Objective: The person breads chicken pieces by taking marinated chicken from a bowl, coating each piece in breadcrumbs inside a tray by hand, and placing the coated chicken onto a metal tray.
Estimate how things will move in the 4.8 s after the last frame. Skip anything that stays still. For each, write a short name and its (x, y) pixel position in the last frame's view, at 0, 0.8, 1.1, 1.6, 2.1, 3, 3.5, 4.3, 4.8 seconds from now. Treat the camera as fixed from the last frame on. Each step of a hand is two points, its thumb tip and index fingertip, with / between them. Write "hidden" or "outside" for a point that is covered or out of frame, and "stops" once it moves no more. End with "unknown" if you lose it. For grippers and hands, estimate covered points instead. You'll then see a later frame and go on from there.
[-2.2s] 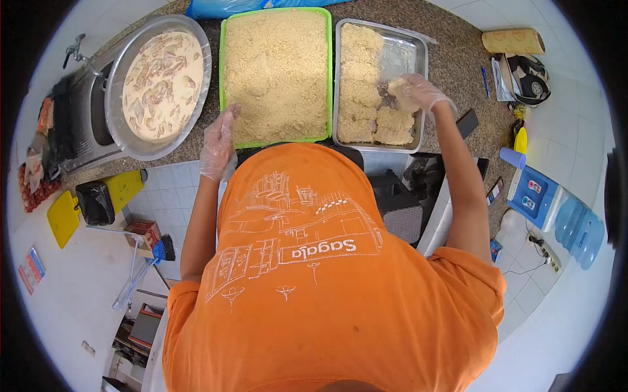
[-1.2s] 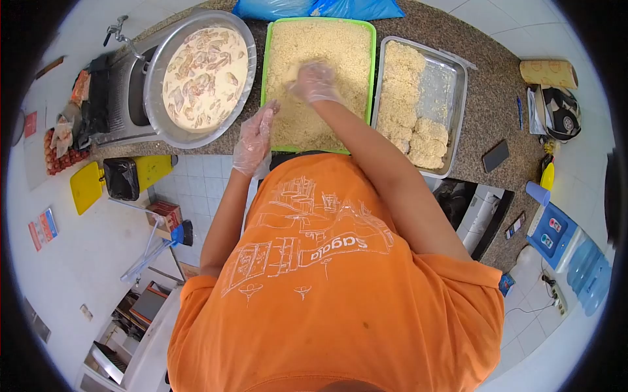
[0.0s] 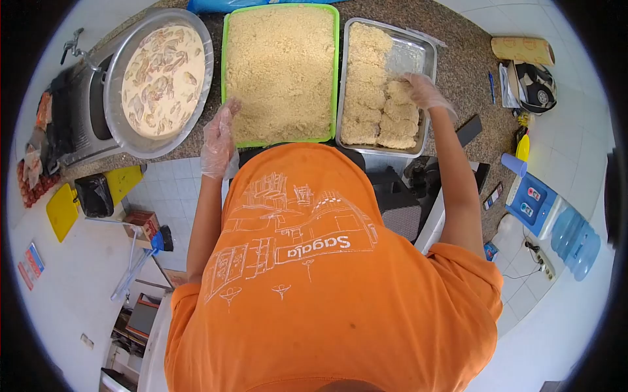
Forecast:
clump of breadcrumbs: hidden hidden hidden hidden (241, 141) (236, 142) (202, 155) (158, 174) (82, 222)
left hand: (227, 110)/(234, 101) (253, 111)/(247, 110) (272, 138)/(267, 131) (268, 141)/(267, 135) (242, 133)/(247, 134) (227, 132)/(235, 130) (234, 103)/(246, 99) (151, 165)/(156, 165) (92, 223)/(88, 224)
right hand: (408, 90)/(400, 77) (309, 104)/(302, 97) (293, 96)/(289, 90) (313, 88)/(311, 84) (315, 101)/(313, 98) (230, 101)/(231, 97) (239, 122)/(239, 119) (191, 156)/(186, 142) (205, 136)/(205, 122)

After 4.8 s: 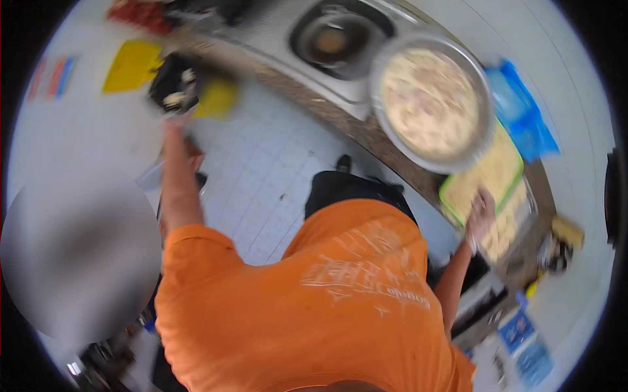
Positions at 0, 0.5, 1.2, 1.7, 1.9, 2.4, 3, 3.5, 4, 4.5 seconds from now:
left hand: (189, 113)/(178, 109) (408, 136)/(407, 123) (468, 215)/(471, 209) (454, 211)/(454, 210) (449, 208)/(449, 207) (450, 216)/(450, 214) (445, 209)/(445, 209) (460, 206)/(462, 202) (479, 192)/(476, 193) (474, 192)/(472, 193)
right hand: (478, 198)/(481, 189) (489, 180)/(492, 174) (507, 208)/(506, 200) (474, 231)/(473, 229) (475, 233)/(475, 231) (474, 238)/(473, 236) (472, 234)/(471, 233) (474, 215)/(477, 210) (499, 172)/(498, 170) (479, 134)/(480, 129)

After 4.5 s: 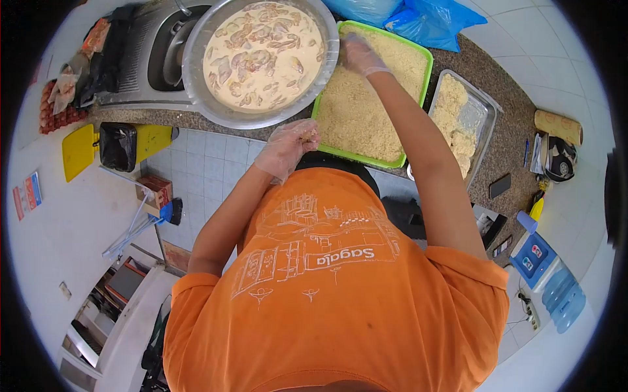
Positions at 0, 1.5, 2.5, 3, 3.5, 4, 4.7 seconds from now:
marinated chicken piece: hidden hidden (318, 38) (311, 51) (268, 62) (369, 40) (353, 46)
left hand: (312, 125)/(319, 126) (181, 133)/(192, 130) (203, 156)/(215, 155) (215, 170)/(225, 169) (215, 190)/(225, 190) (217, 169)/(226, 170) (222, 184)/(232, 185)
right hand: (343, 49)/(343, 44) (257, 61)/(256, 59) (307, 40)/(309, 32) (295, 53)/(299, 46) (263, 60)/(263, 58) (366, 36)/(369, 30) (290, 64)/(290, 60)

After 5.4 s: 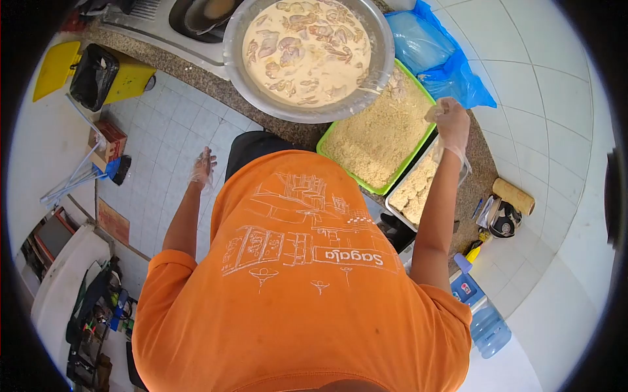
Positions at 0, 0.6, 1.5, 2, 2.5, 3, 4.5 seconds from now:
marinated chicken piece: (435, 112) (414, 105) stops
marinated chicken piece: hidden hidden (411, 114) (401, 112) (392, 110) (383, 108) (383, 108)
marinated chicken piece: hidden hidden hidden hidden (328, 92) (417, 135) (405, 142)
left hand: (206, 147)/(211, 152) (203, 160)/(209, 164) (210, 147)/(214, 152) (204, 152)/(209, 156) (204, 162)/(209, 167) (209, 143)/(214, 148) (192, 152)/(199, 154)
right hand: (434, 108)/(439, 102) (322, 91)/(316, 86) (411, 114)/(416, 112) (331, 89)/(327, 84) (334, 91)/(334, 83) (426, 135)/(427, 130) (274, 46)/(272, 45)

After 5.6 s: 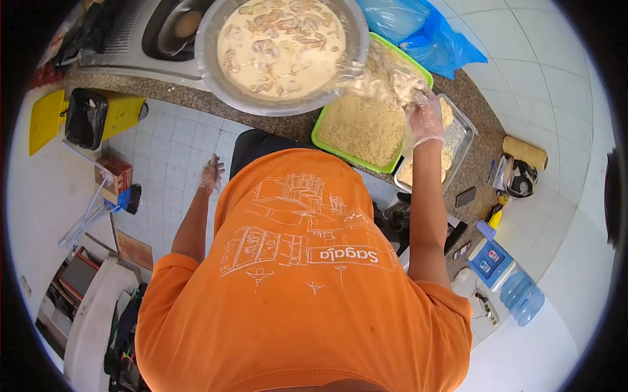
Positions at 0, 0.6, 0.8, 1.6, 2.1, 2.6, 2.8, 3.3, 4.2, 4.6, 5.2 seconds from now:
marinated chicken piece: (407, 90) (432, 113) (418, 111) (414, 120) (393, 110) hidden hidden hidden hidden hidden hidden
marinated chicken piece: hidden hidden hidden hidden hidden hidden hidden (311, 62) (335, 113) stops
left hand: (213, 155)/(219, 159) (214, 159)/(219, 162) (216, 165)/(220, 168) (217, 164)/(222, 168) (216, 151)/(221, 155) (200, 177)/(208, 180) (199, 182)/(206, 185) (200, 159)/(208, 162) (206, 153)/(213, 157) (196, 166)/(205, 170) (199, 159)/(208, 164)
right hand: (414, 91)/(414, 82) (434, 119)/(436, 111) (426, 115)/(429, 108) (418, 118)/(420, 117) (412, 85)/(413, 79) (270, 77)/(265, 73) (264, 80)/(260, 81) (317, 69)/(317, 63) (367, 98)/(374, 91) (297, 67)/(294, 64) (331, 74)/(336, 68)

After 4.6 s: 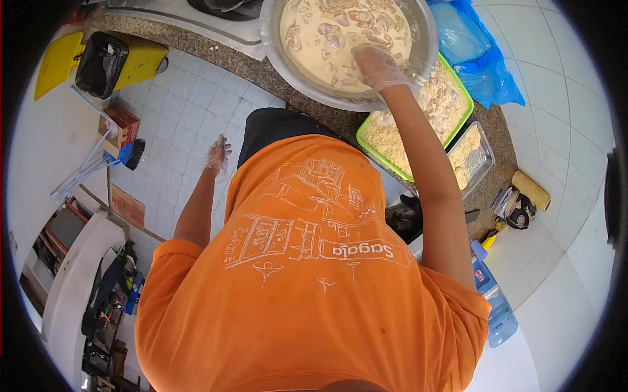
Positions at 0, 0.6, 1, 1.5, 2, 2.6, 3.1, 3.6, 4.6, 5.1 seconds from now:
marinated chicken piece: hidden (397, 86) (444, 138) (421, 140) stops
marinated chicken piece: hidden hidden hidden hidden (382, 26) (384, 36) (368, 33) (423, 80) (406, 138) (406, 138)
left hand: (221, 135)/(227, 140) (226, 128)/(232, 134) (242, 116)/(245, 123) (249, 121)/(252, 127) (227, 140)/(233, 145) (237, 126)/(240, 131) (230, 130)/(235, 134) (235, 138)/(239, 143) (371, 157)/(373, 152) (398, 162)/(392, 148)
right hand: (363, 63)/(360, 58) (402, 84)/(406, 78) (453, 142)/(458, 137) (445, 129)/(447, 121) (377, 46)/(377, 42) (388, 43)/(393, 36) (373, 39)/(371, 36) (448, 79)/(448, 77) (412, 166)/(422, 162) (415, 160)/(423, 160)

